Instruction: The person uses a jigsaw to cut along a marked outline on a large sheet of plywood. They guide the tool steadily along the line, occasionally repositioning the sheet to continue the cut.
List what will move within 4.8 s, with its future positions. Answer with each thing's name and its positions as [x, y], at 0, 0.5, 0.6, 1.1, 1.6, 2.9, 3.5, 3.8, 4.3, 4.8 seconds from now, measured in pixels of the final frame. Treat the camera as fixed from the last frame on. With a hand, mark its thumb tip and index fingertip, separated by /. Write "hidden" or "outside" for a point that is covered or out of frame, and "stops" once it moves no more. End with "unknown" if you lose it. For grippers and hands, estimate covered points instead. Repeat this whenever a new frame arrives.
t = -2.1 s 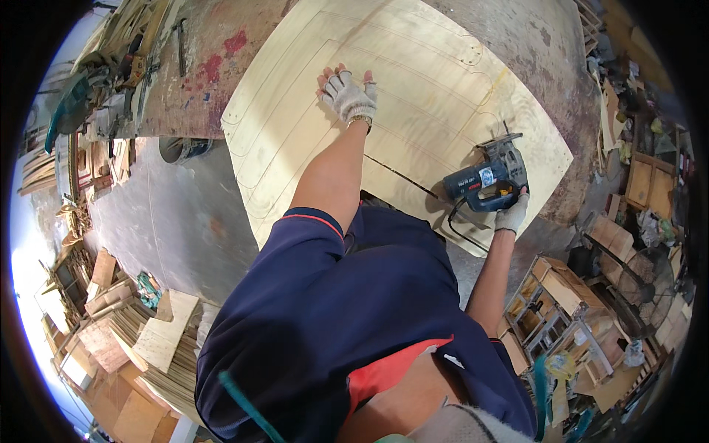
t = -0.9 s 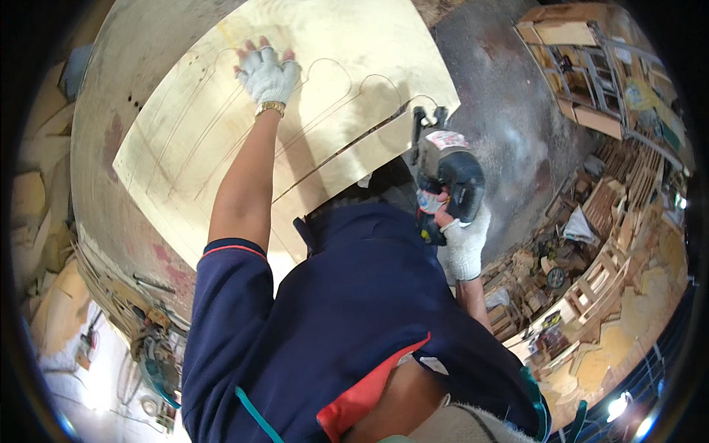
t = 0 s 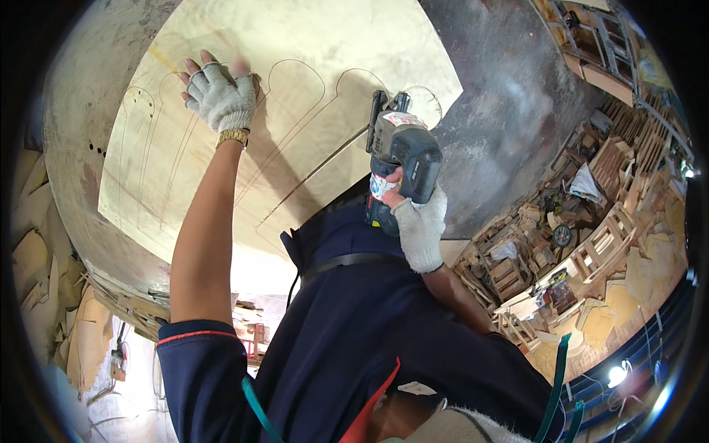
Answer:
dark blue electric jigsaw: [403, 157] [401, 156] [401, 156] [399, 156] [400, 156] [411, 143] [410, 136] [408, 134] [409, 130] [406, 125]
left hand: [245, 61]/[203, 50] [242, 65]/[199, 53] [242, 65]/[199, 53] [241, 66]/[198, 54] [241, 66]/[198, 54] [243, 64]/[200, 53] [235, 70]/[196, 59] [233, 70]/[194, 57] unknown
right hand: [389, 188]/[397, 178] [386, 179]/[395, 180] [384, 181]/[393, 181] [379, 187]/[394, 179] [382, 186]/[402, 177] [414, 175]/[420, 164] [416, 171]/[419, 159] [419, 169]/[420, 153] [418, 171]/[418, 151] [420, 167]/[419, 139]

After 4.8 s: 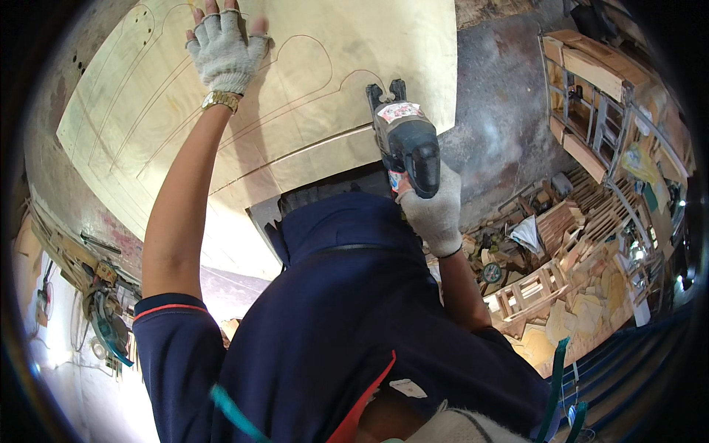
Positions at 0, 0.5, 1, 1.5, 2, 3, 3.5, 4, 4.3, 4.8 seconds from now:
dark blue electric jigsaw: [404, 142] [406, 136] [408, 132] [407, 128] [408, 122] [439, 109] [435, 92] [460, 101] [483, 116] [479, 118]
large marked plywood sheet: [266, 97] [266, 97] [266, 97] [266, 97] [266, 97] [266, 97] [208, 100] [237, 111] [288, 101] [305, 110]
left hand: [254, 24]/outside [254, 25]/outside [254, 24]/outside [252, 25]/outside [251, 23]/outside [287, 163]/[290, 160] [250, 198]/[248, 177] [293, 216]/[286, 191] [331, 209]/[330, 209] [336, 233]/[343, 214]
right hand: [402, 184]/[411, 160] [411, 182]/[413, 161] [413, 178]/[413, 162] [412, 174]/[414, 157] [412, 170]/[413, 150] [449, 97]/[448, 96] [444, 76]/[445, 78] [470, 93]/[469, 97] [491, 123]/[489, 120] [488, 137]/[489, 129]

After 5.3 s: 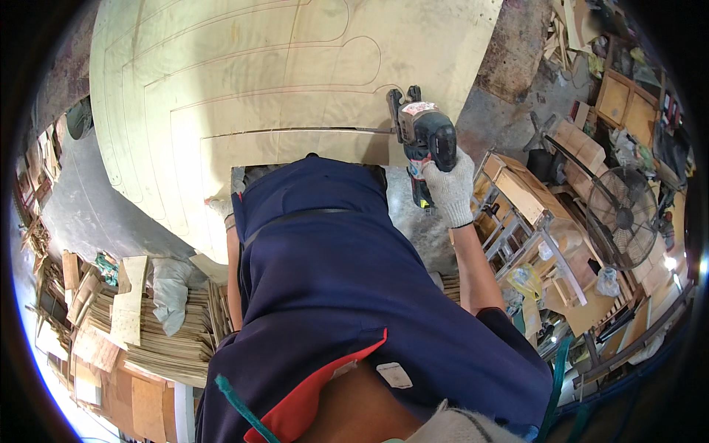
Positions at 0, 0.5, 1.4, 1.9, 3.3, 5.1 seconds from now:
dark blue electric jigsaw: [423, 136] [425, 133] [431, 121] [432, 118] [431, 100] [431, 89]
large marked plywood sheet: [268, 80] [269, 79] [279, 83] [281, 82] [284, 76] [288, 72]
left hand: [209, 199]/[224, 187] [209, 194]/[222, 182] [204, 192]/[212, 179] [202, 192]/[213, 179] [206, 186]/[213, 171] [211, 181]/[215, 166]
right hand: [424, 159]/[428, 153] [428, 157]/[432, 147] [440, 148]/[441, 136] [443, 145]/[444, 133] [456, 129]/[453, 108] [474, 104]/[460, 89]

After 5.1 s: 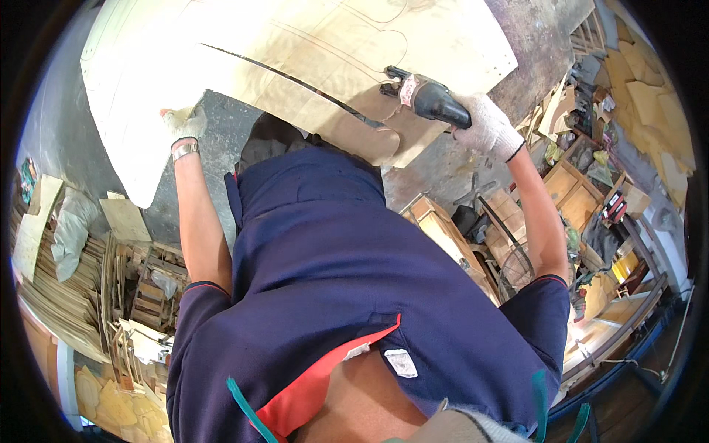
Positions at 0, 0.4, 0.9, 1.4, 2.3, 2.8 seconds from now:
dark blue electric jigsaw: [428, 99] [426, 90] [424, 86] [423, 83] [420, 79] [419, 77]
left hand: [163, 108]/[174, 94] [165, 104]/[173, 91] [165, 101]/[173, 90] [166, 101]/[174, 87] [166, 95]/[177, 82] [166, 94]/[177, 79]
right hand: [459, 125]/[451, 110] [461, 114]/[449, 96] [461, 108]/[445, 86] [462, 103]/[445, 84] [458, 90]/[444, 77] [459, 91]/[443, 75]

